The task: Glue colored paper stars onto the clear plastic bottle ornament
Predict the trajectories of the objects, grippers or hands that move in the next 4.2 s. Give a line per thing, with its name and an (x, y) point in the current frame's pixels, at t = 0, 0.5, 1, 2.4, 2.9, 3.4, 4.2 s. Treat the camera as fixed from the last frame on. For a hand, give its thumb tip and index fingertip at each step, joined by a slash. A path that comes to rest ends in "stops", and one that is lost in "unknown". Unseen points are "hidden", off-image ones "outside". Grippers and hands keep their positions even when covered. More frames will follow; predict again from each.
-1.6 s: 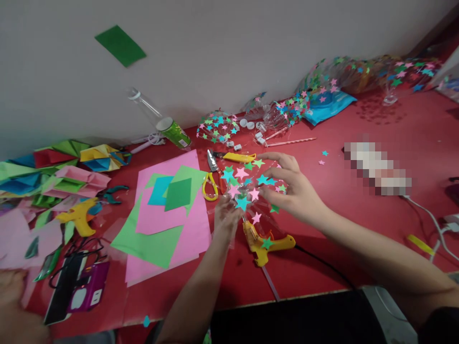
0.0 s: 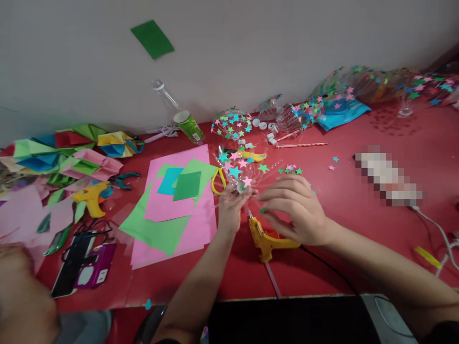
right hand: (267, 214)/(259, 213) (265, 215)/(262, 212) (267, 210)/(269, 214) (265, 211)/(258, 206) (265, 206)/(263, 208) stops

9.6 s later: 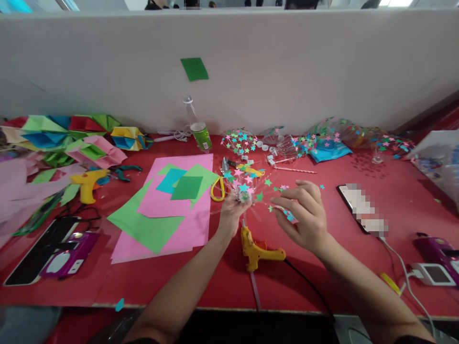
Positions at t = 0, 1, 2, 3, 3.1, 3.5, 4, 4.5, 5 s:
left hand: (253, 200)/(247, 196) (259, 206)/(248, 200) (258, 205)/(249, 197) (262, 207)/(251, 199) (262, 208)/(252, 200) (259, 205)/(250, 198) (260, 207)/(250, 198) (260, 208)/(251, 198) (256, 204)/(250, 199)
right hand: (276, 209)/(271, 204) (272, 211)/(269, 219) (271, 206)/(265, 199) (271, 211)/(264, 206) (272, 212)/(264, 206) (270, 214)/(259, 209) (270, 214)/(266, 214) (268, 214)/(265, 209) (290, 206)/(285, 203)

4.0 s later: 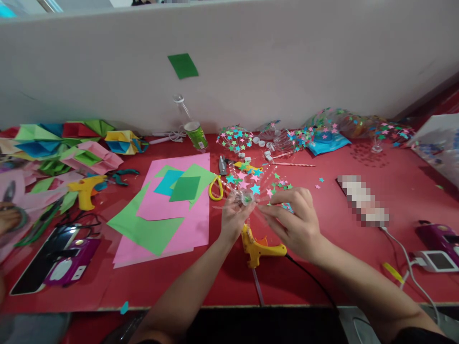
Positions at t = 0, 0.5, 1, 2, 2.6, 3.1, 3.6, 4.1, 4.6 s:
right hand: (266, 211)/(262, 210) (265, 210)/(261, 206) (286, 201)/(280, 199) (268, 201)/(270, 203) (269, 205)/(268, 198) (266, 206)/(259, 207) (266, 204)/(259, 209) (266, 204)/(260, 205) (265, 207)/(265, 206)

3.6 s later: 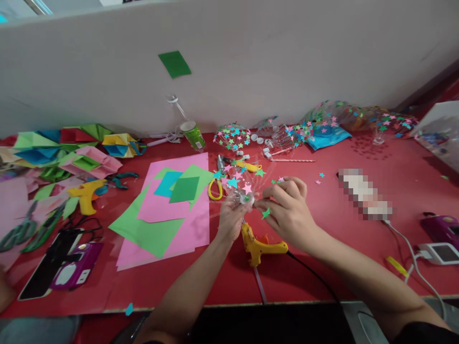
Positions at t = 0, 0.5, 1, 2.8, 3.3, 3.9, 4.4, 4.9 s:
clear plastic bottle ornament with paper stars: (245, 190) (245, 190) (244, 190) (240, 188) (242, 188) (236, 192) (232, 195) (237, 198)
left hand: (254, 202)/(247, 196) (255, 203)/(249, 197) (255, 203)/(249, 195) (252, 199)/(243, 188) (253, 201)/(246, 192) (245, 203)/(242, 195) (240, 205)/(235, 198) (246, 207)/(241, 200)

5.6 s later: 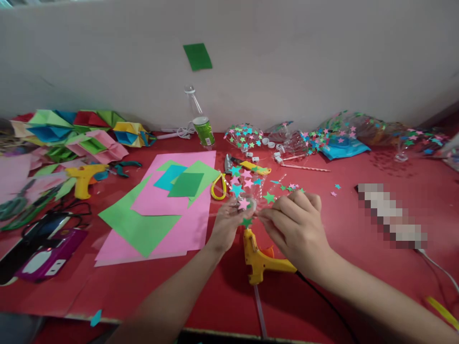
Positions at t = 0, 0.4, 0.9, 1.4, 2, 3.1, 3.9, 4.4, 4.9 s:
clear plastic bottle ornament with paper stars: (248, 199) (247, 197) (249, 199) (248, 200) (248, 199) (236, 192) (242, 194) stops
right hand: (263, 213)/(260, 215) (265, 222)/(263, 217) (267, 220)/(260, 217) (268, 227)/(257, 223) (264, 225)/(258, 218) (266, 219)/(263, 222) (265, 228)/(255, 224) (266, 225)/(254, 220) (269, 227)/(256, 228)

